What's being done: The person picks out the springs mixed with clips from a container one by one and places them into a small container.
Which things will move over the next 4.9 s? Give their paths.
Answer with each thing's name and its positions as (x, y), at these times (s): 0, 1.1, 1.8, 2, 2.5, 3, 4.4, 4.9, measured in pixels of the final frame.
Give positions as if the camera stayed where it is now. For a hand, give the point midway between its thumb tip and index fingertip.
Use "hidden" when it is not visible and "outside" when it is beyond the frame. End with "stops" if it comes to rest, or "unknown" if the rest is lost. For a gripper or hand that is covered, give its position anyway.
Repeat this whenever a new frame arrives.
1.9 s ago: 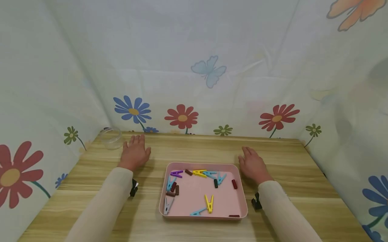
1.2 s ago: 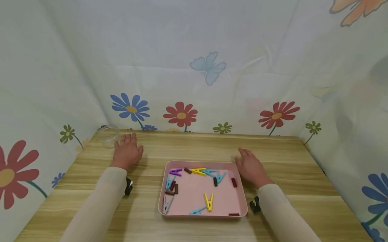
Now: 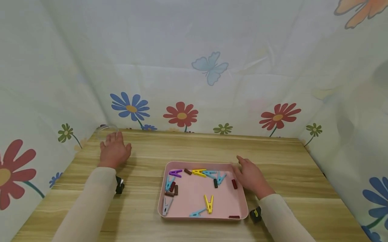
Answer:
small clear plastic cup: (108, 132) (108, 132) (108, 132) (108, 134) (108, 134) (108, 135) (110, 137) (113, 140)
pink rectangular tray: (203, 191) (203, 191) (203, 192) (203, 192) (203, 192) (202, 192) (207, 190) (212, 188)
left hand: (123, 137) (113, 136) (106, 133) (104, 133) (103, 134) (105, 134) (107, 137) (109, 139)
right hand: (230, 160) (229, 167) (230, 170) (230, 170) (231, 172) (231, 172) (235, 168) (239, 167)

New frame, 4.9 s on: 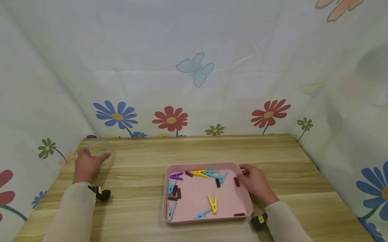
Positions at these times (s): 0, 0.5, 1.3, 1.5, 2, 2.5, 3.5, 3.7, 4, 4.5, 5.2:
small clear plastic cup: (99, 151) (104, 154) (112, 159) (114, 160) (122, 166) (128, 167) (140, 173) (141, 174) (142, 174) (145, 176) (146, 177)
pink rectangular tray: (207, 192) (209, 190) (210, 187) (210, 187) (210, 188) (210, 187) (210, 187) (208, 186) (207, 184) stops
left hand: (96, 150) (99, 152) (108, 157) (111, 160) (118, 164) (125, 167) (136, 172) (138, 172) (139, 173) (143, 175) (144, 176)

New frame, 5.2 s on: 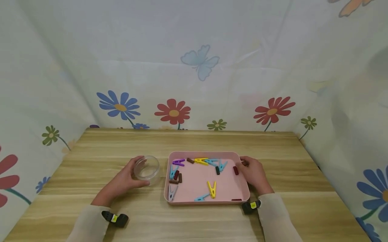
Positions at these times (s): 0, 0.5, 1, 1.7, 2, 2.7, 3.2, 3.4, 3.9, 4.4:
right hand: (233, 159) (232, 159) (233, 157) (231, 159) (230, 160) (227, 165) (227, 168) stops

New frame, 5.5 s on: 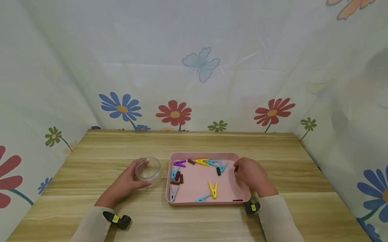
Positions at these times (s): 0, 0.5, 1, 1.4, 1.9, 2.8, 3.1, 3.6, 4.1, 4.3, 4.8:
dark red spring: (236, 169) (236, 167) (230, 166) (223, 165) (215, 165) (200, 166) (194, 166) (186, 166) (179, 166) (176, 165) (171, 167)
right hand: (230, 169) (229, 167) (223, 167) (217, 166) (209, 166) (193, 167) (187, 166) (181, 166) (174, 166) (171, 165) (166, 167)

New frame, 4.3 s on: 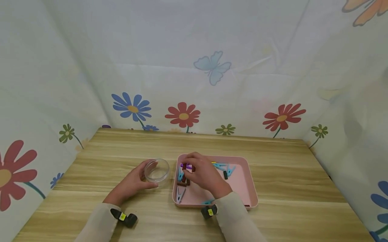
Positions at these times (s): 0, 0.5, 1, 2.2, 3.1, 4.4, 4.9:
dark red spring: (184, 166) (179, 168) (172, 168) (163, 170) (150, 174) stops
right hand: (179, 166) (174, 168) (167, 168) (158, 170) (159, 169) (168, 161) (174, 157)

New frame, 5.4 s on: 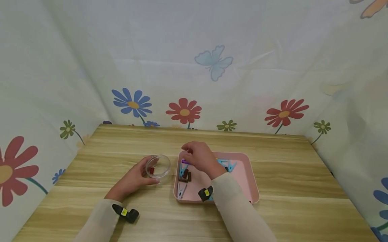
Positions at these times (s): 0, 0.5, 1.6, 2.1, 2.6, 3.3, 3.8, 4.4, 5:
right hand: (179, 151) (182, 151) (189, 155) (191, 157) (191, 158) (192, 162) (192, 161) (191, 159) (189, 158)

